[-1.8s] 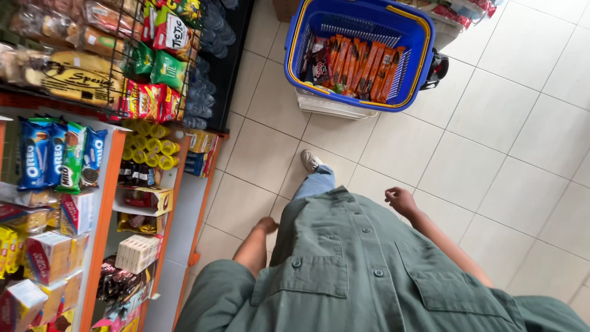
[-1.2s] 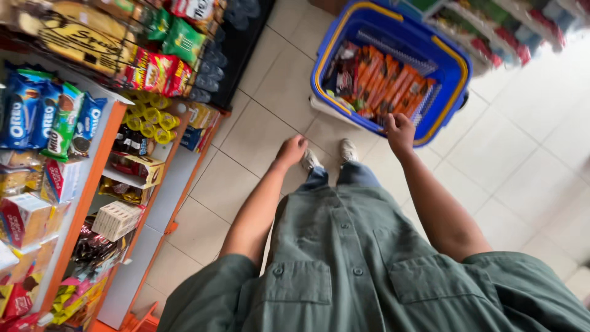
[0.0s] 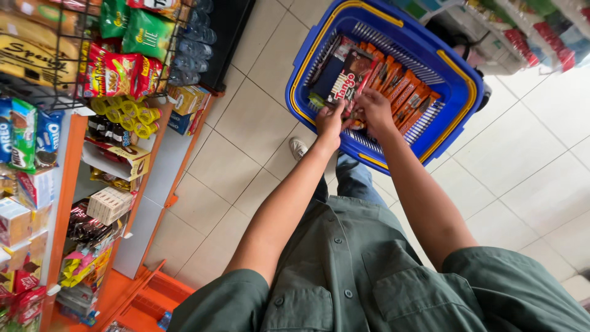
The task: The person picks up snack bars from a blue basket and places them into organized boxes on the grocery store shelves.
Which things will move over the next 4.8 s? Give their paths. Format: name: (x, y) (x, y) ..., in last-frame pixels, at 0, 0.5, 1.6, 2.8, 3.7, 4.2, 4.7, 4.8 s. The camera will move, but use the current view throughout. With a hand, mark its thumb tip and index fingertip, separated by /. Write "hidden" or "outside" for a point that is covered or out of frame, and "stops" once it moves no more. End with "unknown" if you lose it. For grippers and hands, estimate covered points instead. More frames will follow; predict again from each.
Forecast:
dark brown and red Tango wafer pack: (350, 81) (368, 56) (115, 77) outside outside outside outside outside
left hand: (342, 98)/(339, 104) (347, 81)/(340, 82) (68, 167)/(57, 143) outside outside outside outside outside
right hand: (357, 99)/(359, 91) (405, 51)/(407, 49) (162, 69)/(172, 66) outside outside outside outside outside

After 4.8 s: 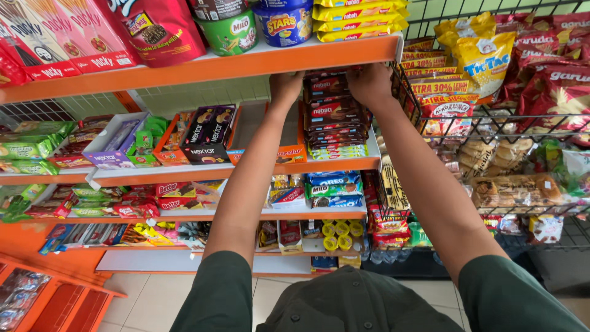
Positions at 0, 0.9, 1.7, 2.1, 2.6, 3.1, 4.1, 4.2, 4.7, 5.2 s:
left hand: (308, 65)/(296, 57) (310, 301)/(312, 298) outside outside outside outside outside outside outside outside
right hand: (351, 68)/(355, 65) (370, 293)/(368, 289) outside outside outside outside outside outside outside outside

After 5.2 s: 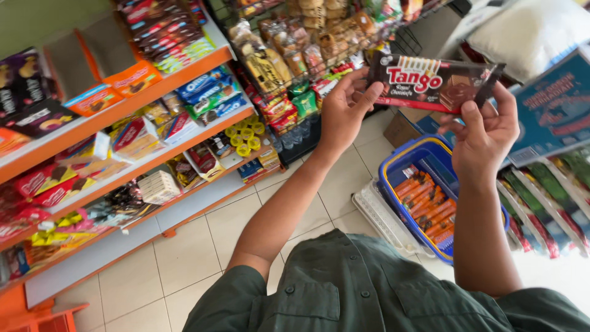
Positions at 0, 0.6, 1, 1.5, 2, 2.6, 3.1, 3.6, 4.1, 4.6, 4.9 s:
dark brown and red Tango wafer pack: (433, 83) (277, 111) (196, 100) (168, 39) outside outside outside outside outside hidden hidden
left hand: (378, 89)/(373, 73) (241, 122)/(237, 110) (173, 119)/(163, 109) (144, 59)/(132, 53) (116, 14)/(105, 13) (121, 8)/(111, 6) (128, 29)/(119, 19) (245, 201)/(246, 198) (229, 262)/(227, 258) (282, 174)/(280, 167) (305, 223)/(305, 218)
right hand: (467, 104)/(489, 87) (326, 105)/(329, 95) (254, 90)/(253, 76) (217, 38)/(217, 14) outside outside (192, 8)/outside (291, 185)/(291, 176) (350, 246)/(357, 252) (339, 232)/(339, 229) (367, 243)/(367, 240)

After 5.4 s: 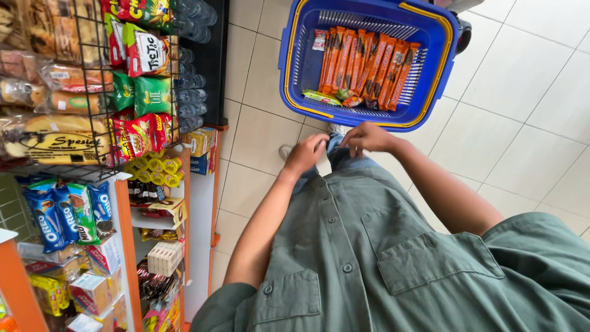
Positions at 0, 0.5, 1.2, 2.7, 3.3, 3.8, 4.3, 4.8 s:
long orange Superstar snack bar: (403, 77) (403, 77) (414, 69) (401, 70) (212, 158) outside outside outside
left hand: (325, 143)/(331, 139) (339, 100)/(341, 92) (396, 88)/(393, 86) (373, 68)/(369, 60) (186, 190)/(190, 175) outside outside outside
right hand: (353, 145)/(341, 148) (400, 94)/(401, 94) (398, 98)/(406, 101) (444, 61)/(443, 59) (243, 81)/(247, 81) (124, 291)/(131, 281) outside outside

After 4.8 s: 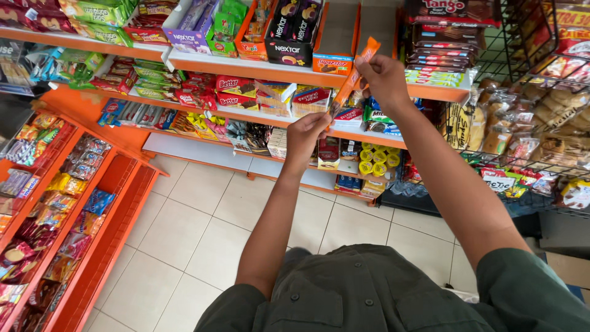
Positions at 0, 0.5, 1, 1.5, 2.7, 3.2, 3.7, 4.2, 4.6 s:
long orange Superstar snack bar: (350, 83) (340, 30) (346, 15) hidden hidden (332, 51) hidden hidden hidden
left hand: (329, 116)/(331, 115) (331, 56)/(326, 46) (346, 36)/(342, 33) (346, 43)/(341, 44) (342, 69)/(341, 60) (336, 190)/(338, 187) (378, 289)/(377, 283) outside outside
right hand: (358, 56)/(359, 71) (339, 29)/(341, 39) (346, 22)/(353, 23) (348, 29)/(354, 29) (346, 53)/(344, 44) (359, 190)/(359, 186) (387, 281)/(393, 279) outside outside

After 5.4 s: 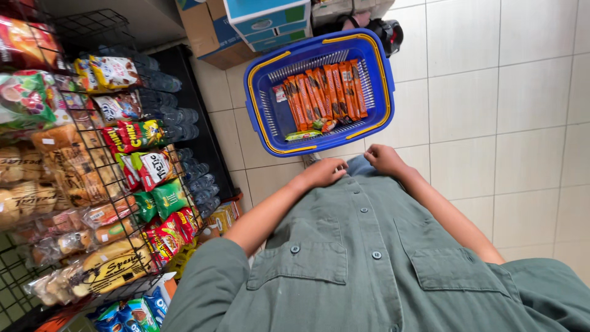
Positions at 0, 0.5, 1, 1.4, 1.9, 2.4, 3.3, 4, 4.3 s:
long orange Superstar snack bar: (356, 89) (356, 89) (356, 89) (353, 87) (349, 89) (352, 74) outside (360, 51) (385, 90)
left hand: (345, 171)/(347, 169) (344, 113)/(346, 111) (358, 99)/(349, 98) (357, 96)/(349, 97) (348, 95)/(344, 95) (348, 79)/(341, 79) outside (301, 48)/(300, 41) (319, 86)/(316, 78)
right hand: (364, 156)/(367, 157) (354, 121)/(358, 124) (361, 120)/(361, 119) (363, 116)/(361, 116) (364, 114)/(362, 113) (363, 99)/(365, 93) outside (423, 37)/(424, 34) (446, 58)/(445, 52)

